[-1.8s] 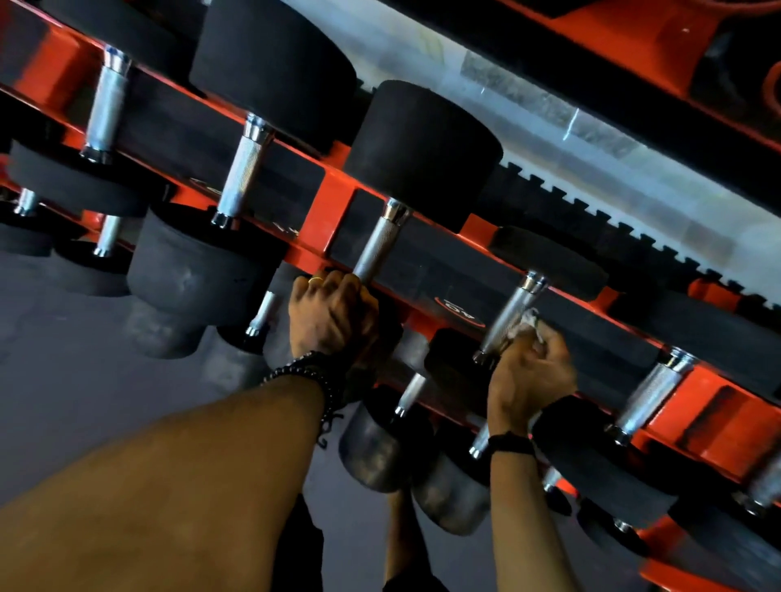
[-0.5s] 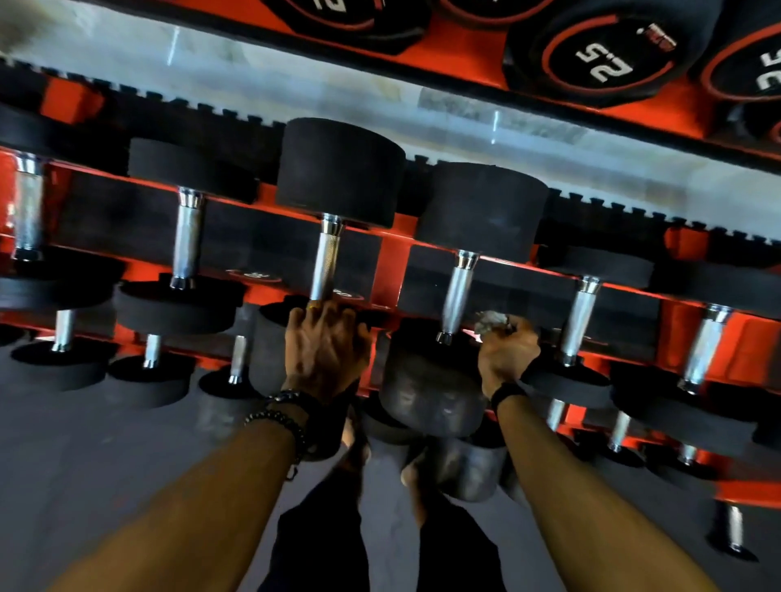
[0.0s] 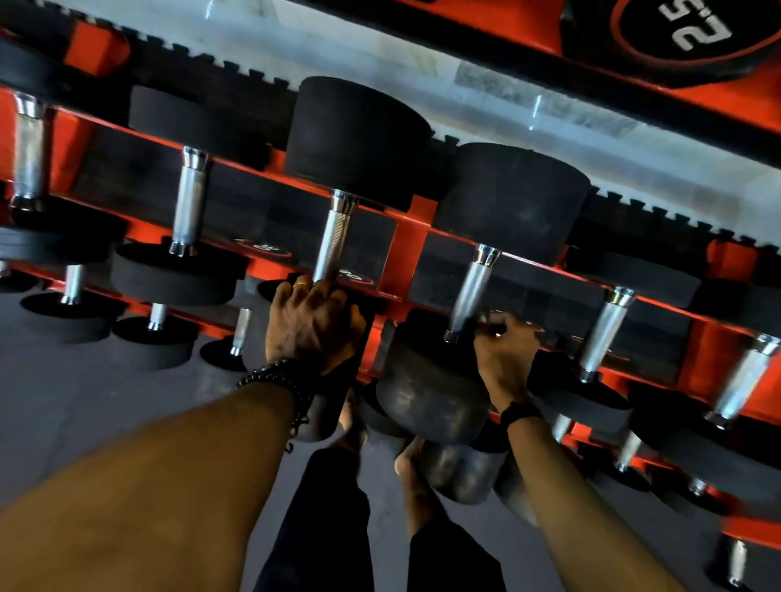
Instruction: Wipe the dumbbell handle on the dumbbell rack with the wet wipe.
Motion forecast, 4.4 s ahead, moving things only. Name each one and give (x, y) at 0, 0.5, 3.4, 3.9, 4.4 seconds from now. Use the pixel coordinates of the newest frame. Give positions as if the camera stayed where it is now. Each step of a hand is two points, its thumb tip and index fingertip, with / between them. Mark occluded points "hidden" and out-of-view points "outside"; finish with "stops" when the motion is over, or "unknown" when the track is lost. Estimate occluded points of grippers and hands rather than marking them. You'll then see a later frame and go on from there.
white wet wipe: (492, 322) hidden hidden hidden (450, 326)
right hand: (481, 322)/(482, 321) (456, 311)/(462, 308) (439, 296)/(451, 305) (431, 297)/(443, 307) (434, 334)/(454, 319)

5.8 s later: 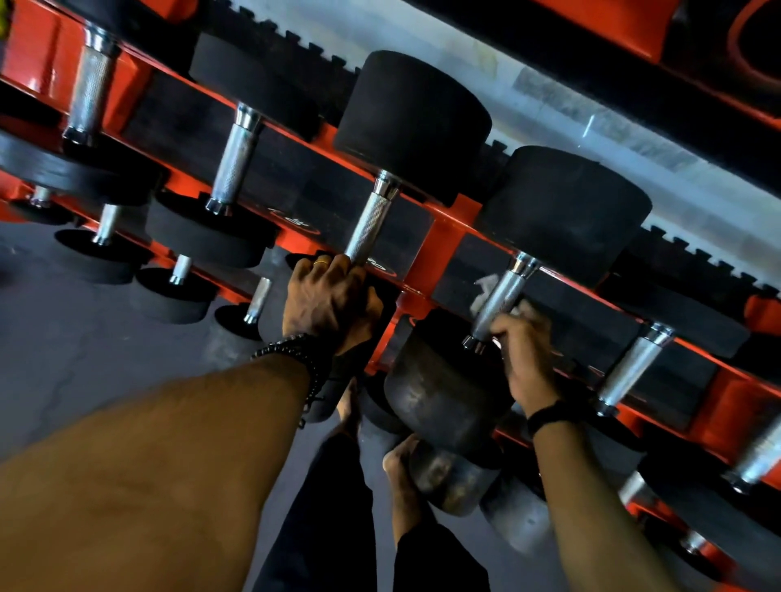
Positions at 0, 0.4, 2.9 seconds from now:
white wet wipe: (488, 294) (469, 317) (498, 271)
right hand: (483, 325)/(472, 294) (464, 290)/(454, 309) (515, 260)/(514, 273)

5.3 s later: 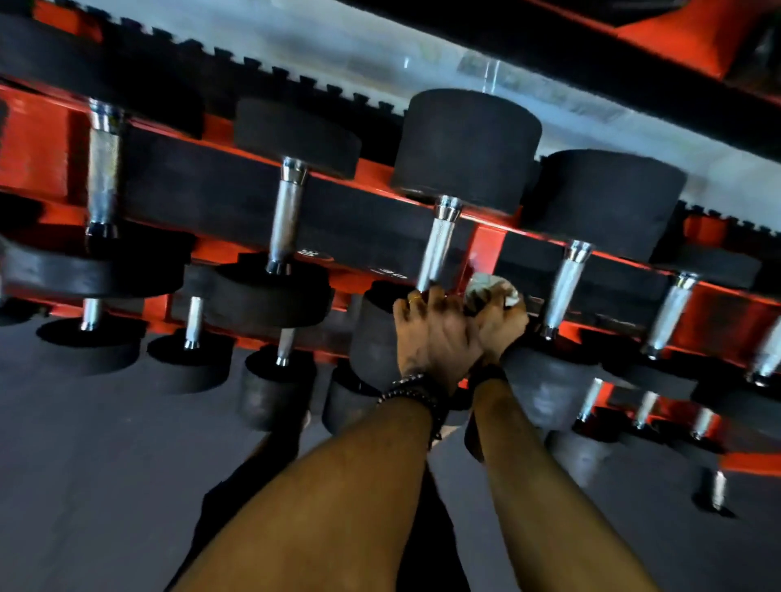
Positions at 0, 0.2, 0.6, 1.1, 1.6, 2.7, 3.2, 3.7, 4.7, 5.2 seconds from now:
white wet wipe: hidden (477, 284) (451, 283) (457, 273) (455, 275) (406, 280) (411, 282) (425, 266) (459, 231) (411, 277)

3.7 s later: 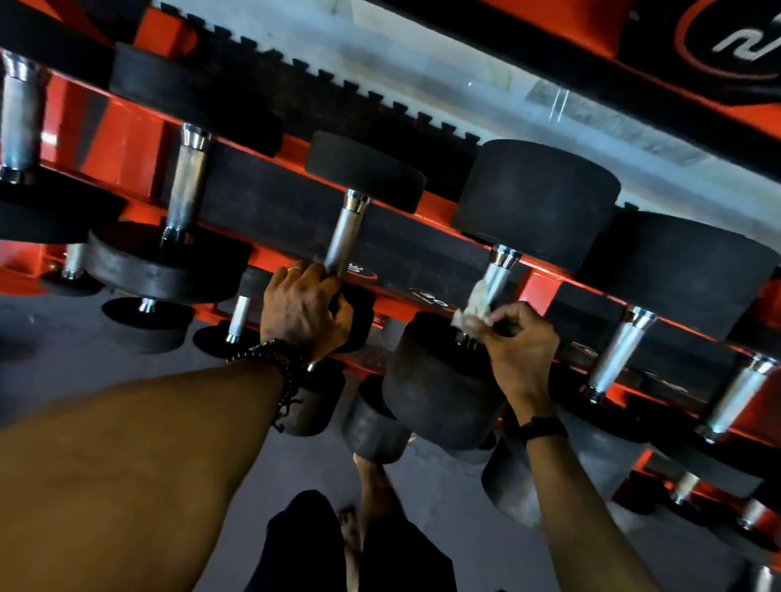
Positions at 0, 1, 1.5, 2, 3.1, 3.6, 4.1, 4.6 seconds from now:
white wet wipe: (473, 310) (513, 278) (457, 319) (478, 280) (467, 330) (504, 297) (511, 284) (493, 312)
right hand: (468, 319)/(490, 323) (510, 297)/(495, 279) (472, 319)/(458, 311) (461, 256)/(473, 256) (470, 312)/(476, 305) (502, 298)/(504, 280) (504, 288)/(501, 270) (494, 310)/(485, 295)

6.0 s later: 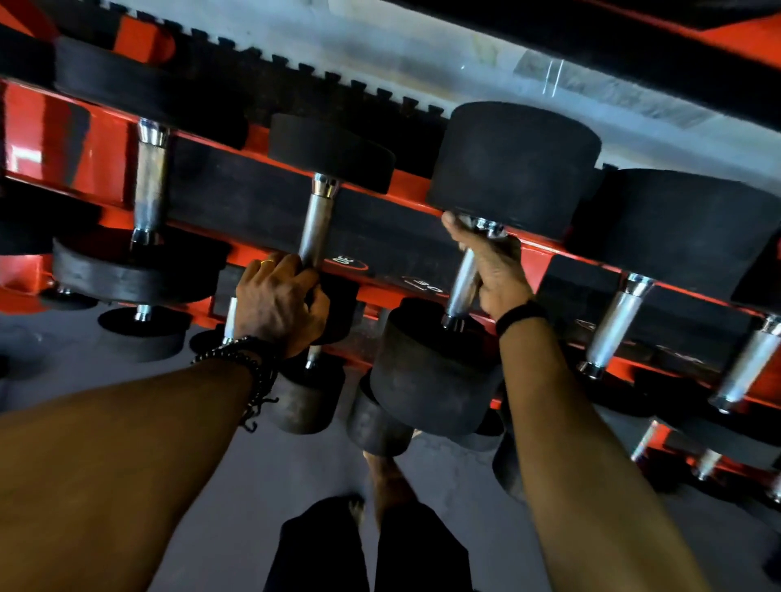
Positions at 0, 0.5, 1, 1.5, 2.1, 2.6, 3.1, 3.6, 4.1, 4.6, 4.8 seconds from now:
white wet wipe: (469, 223) (481, 230) (494, 236) (478, 231) (475, 236) (458, 290) (450, 288) (447, 271) (452, 283) (440, 294) (468, 294)

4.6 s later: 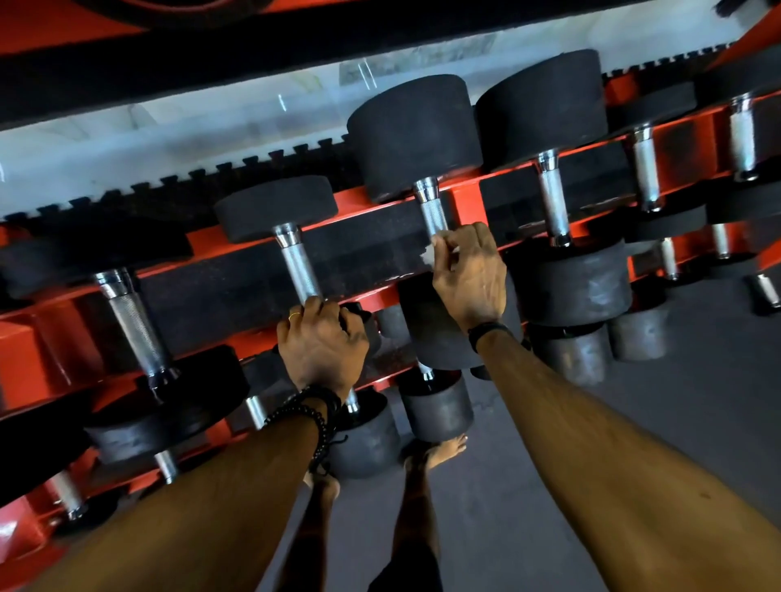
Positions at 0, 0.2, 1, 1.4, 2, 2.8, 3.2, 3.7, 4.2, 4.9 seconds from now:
white wet wipe: (431, 254) (449, 241) (440, 243) (435, 245) (432, 251) (374, 278) (349, 289) (320, 302) (290, 315) (311, 310)
left hand: (340, 320)/(337, 332) (340, 319)/(337, 331) (163, 379)/(159, 400) (169, 382)/(166, 396) (168, 369)/(168, 385) (158, 367)/(162, 382) (151, 367)/(158, 390) (148, 366)/(158, 390) (151, 367)/(161, 390) (156, 366)/(162, 389)
right hand: (440, 236)/(446, 242) (450, 255)/(450, 233) (452, 254)/(443, 239) (445, 255)/(443, 237) (441, 256)/(441, 245) (379, 278)/(371, 272) (327, 311)/(329, 304) (265, 269)/(290, 298) (254, 289)/(283, 313) (313, 324)/(332, 300)

